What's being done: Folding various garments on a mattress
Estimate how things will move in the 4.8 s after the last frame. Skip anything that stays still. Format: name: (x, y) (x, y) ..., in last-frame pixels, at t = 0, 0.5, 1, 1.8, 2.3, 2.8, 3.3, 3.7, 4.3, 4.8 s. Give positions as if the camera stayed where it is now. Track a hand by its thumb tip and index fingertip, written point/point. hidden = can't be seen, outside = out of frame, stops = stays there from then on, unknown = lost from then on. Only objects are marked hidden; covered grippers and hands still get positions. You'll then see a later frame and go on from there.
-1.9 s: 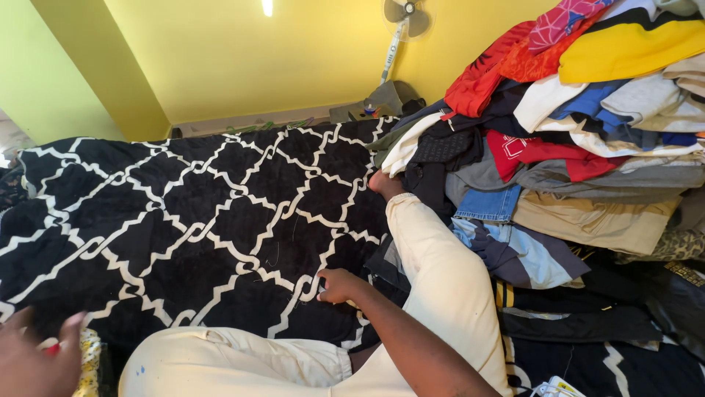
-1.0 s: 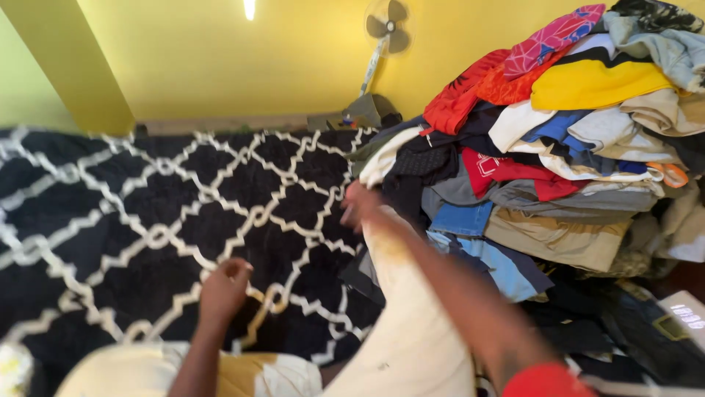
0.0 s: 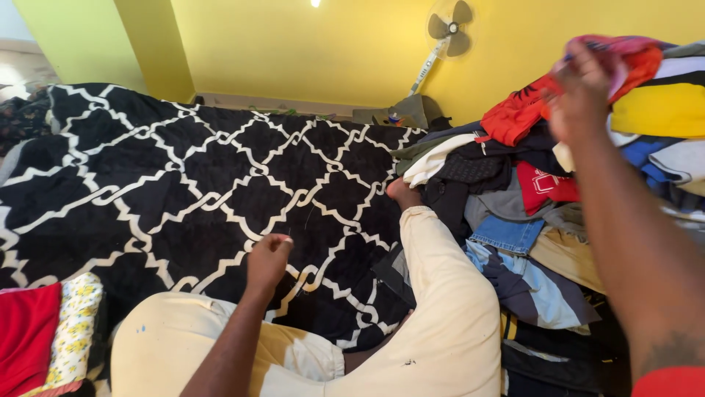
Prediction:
pink patterned tank top: (609, 55) (322, 240) (311, 236) (317, 237) (316, 284) (329, 297) (326, 300) (312, 263) (326, 256) (311, 274)
orange patterned garment: (637, 68) (407, 236) stops
left hand: (289, 242)/(291, 243) (301, 245)/(319, 257) (269, 230)/(287, 235) (291, 232)/(300, 246) (311, 303)/(320, 306) (338, 341)/(336, 351) (336, 337)/(337, 343) (244, 263)/(258, 249) (220, 232)/(218, 214) (183, 243)/(184, 234)
right hand: (552, 72)/(572, 44) (354, 226)/(353, 223) (352, 243)/(356, 243) (359, 234)/(356, 229) (336, 256)/(332, 238) (317, 279)/(315, 264) (328, 258)/(333, 253) (414, 213)/(416, 220) (443, 210)/(431, 203) (431, 218)/(427, 221)

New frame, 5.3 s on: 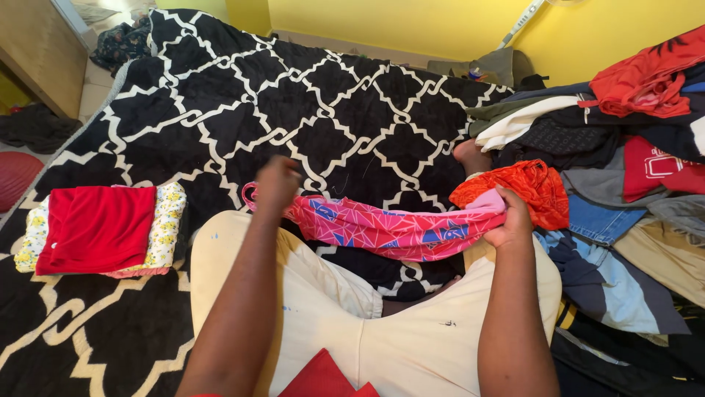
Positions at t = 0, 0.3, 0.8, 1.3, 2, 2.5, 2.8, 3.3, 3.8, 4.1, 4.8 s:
pink patterned tank top: (380, 229) (381, 231) (383, 236) (384, 241) (393, 213) (378, 211) (380, 208) (389, 192) (288, 202) (347, 162) (376, 187)
left hand: (292, 178)/(293, 169) (315, 215)/(320, 208) (310, 232)/(314, 230) (346, 220)/(341, 210) (303, 176)/(306, 162) (276, 162)/(278, 155) (280, 159)/(283, 156) (260, 132)/(257, 129) (196, 29)/(185, 8) (372, 30)/(376, 28) (352, 223)/(335, 198)
right hand: (493, 186)/(490, 192) (487, 185)/(485, 192) (491, 186)/(489, 192) (486, 187)/(486, 193) (514, 189)/(517, 198) (485, 199)/(495, 178) (495, 194)/(498, 182) (569, 199)/(580, 190) (405, 272)/(405, 266) (438, 207)/(449, 203) (438, 212)/(445, 203)

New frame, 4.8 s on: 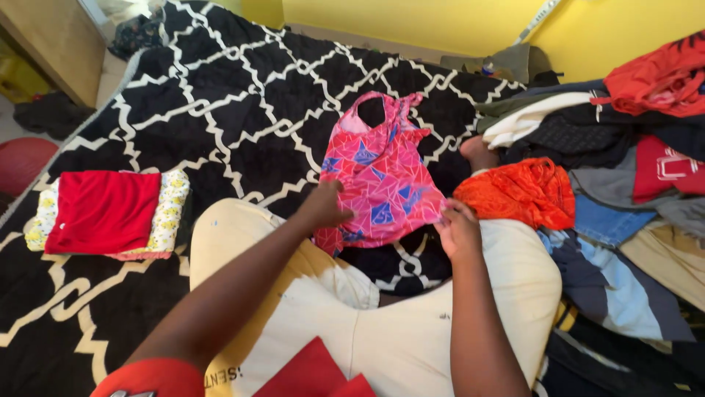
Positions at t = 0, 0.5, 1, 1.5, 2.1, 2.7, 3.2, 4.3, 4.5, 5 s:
pink patterned tank top: (380, 182) (381, 176) (377, 161) (375, 164) (374, 178) (375, 194) (376, 197) (378, 203) (376, 212) (377, 208)
left hand: (355, 217)/(339, 192) (338, 229)/(334, 222) (298, 177)/(300, 173) (297, 185)/(299, 171) (289, 213)/(298, 212) (314, 229)/(311, 224) (315, 179)/(315, 176) (309, 207)/(301, 213) (317, 192)/(307, 191) (319, 198)/(313, 194)
right hand: (442, 210)/(450, 201) (464, 207)/(472, 194) (465, 202)/(473, 188) (459, 209)/(468, 207) (470, 237)/(459, 226) (447, 263)/(441, 258) (460, 195)/(459, 195) (438, 235)/(445, 232) (434, 221)/(441, 215) (422, 217)/(427, 216)

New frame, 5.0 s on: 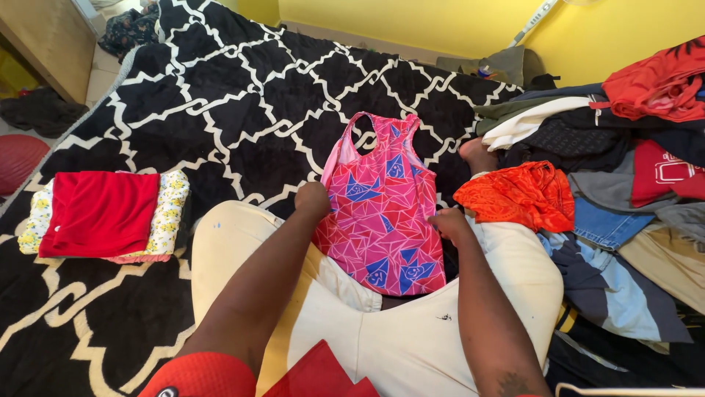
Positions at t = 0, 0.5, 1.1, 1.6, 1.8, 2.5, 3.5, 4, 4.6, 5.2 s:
pink patterned tank top: (381, 210) (384, 203) (398, 195) (415, 110) (388, 163) (383, 201) (377, 195) (379, 195) (376, 197) (381, 183)
left hand: (323, 199)/(316, 195) (297, 143)/(304, 146) (309, 118)/(305, 108) (311, 57)/(320, 53) (309, 155)/(315, 157) (309, 217)/(318, 213) (328, 147)/(326, 128) (343, 140)/(343, 134) (339, 133)/(340, 131) (332, 111)/(335, 109)
right hand: (426, 218)/(430, 218) (477, 182)/(479, 184) (503, 160)/(519, 164) (525, 122)/(541, 127) (483, 192)/(487, 193) (449, 247)/(451, 244) (440, 178)/(446, 169) (433, 169)/(433, 158) (441, 159)/(441, 158) (457, 134)/(461, 136)

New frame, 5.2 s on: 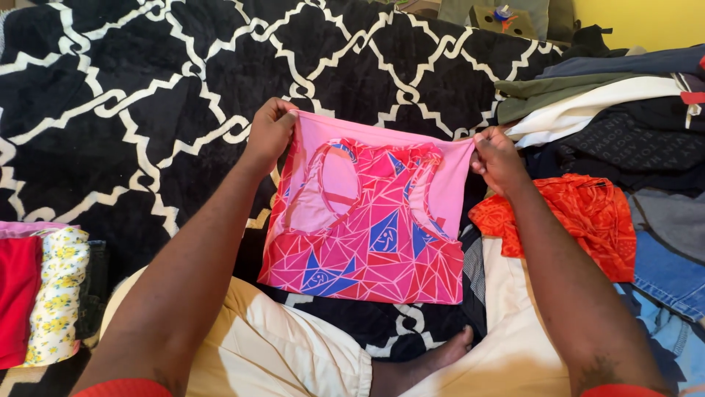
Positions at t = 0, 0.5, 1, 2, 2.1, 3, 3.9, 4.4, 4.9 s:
left hand: (293, 115)/(297, 112) (281, 116)/(289, 117) (271, 112)/(280, 116) (304, 144)/(298, 110) (304, 139)/(299, 115) (348, 174)/(357, 165) (337, 167)/(357, 165) (328, 155)/(328, 147) (301, 190)/(292, 186)
right hand: (477, 136)/(481, 139) (477, 154)/(476, 146) (457, 172)/(477, 186) (462, 176)/(459, 157) (453, 181)/(446, 163) (436, 183)/(447, 182) (479, 189)/(477, 186) (455, 171)/(449, 160) (454, 211)/(449, 205)

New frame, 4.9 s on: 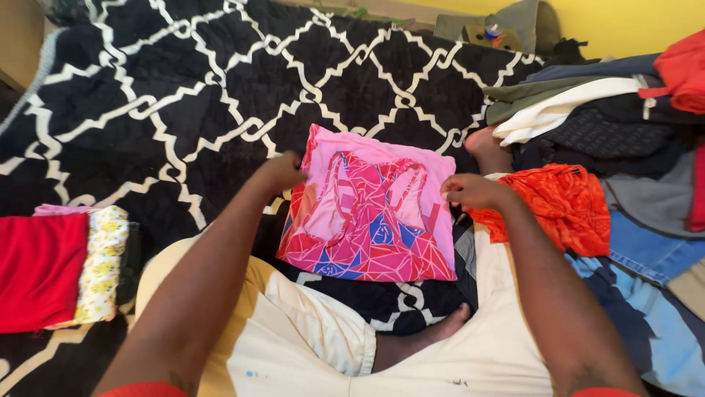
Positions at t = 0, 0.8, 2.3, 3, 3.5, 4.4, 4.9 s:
pink patterned tank top: (371, 210) (373, 213) (376, 235) (375, 221) (373, 226) (394, 245) (396, 265)
left hand: (311, 180)/(302, 178) (315, 256)/(300, 223) (268, 194)/(278, 186) (343, 223)/(323, 217) (371, 231)/(372, 226) (381, 226)/(392, 223) (365, 224)/(400, 226)
right hand: (446, 197)/(442, 194) (433, 275)/(440, 251) (479, 246)/(471, 241) (427, 242)/(425, 232) (420, 248)/(412, 241) (459, 216)/(446, 215) (437, 245)/(411, 243)

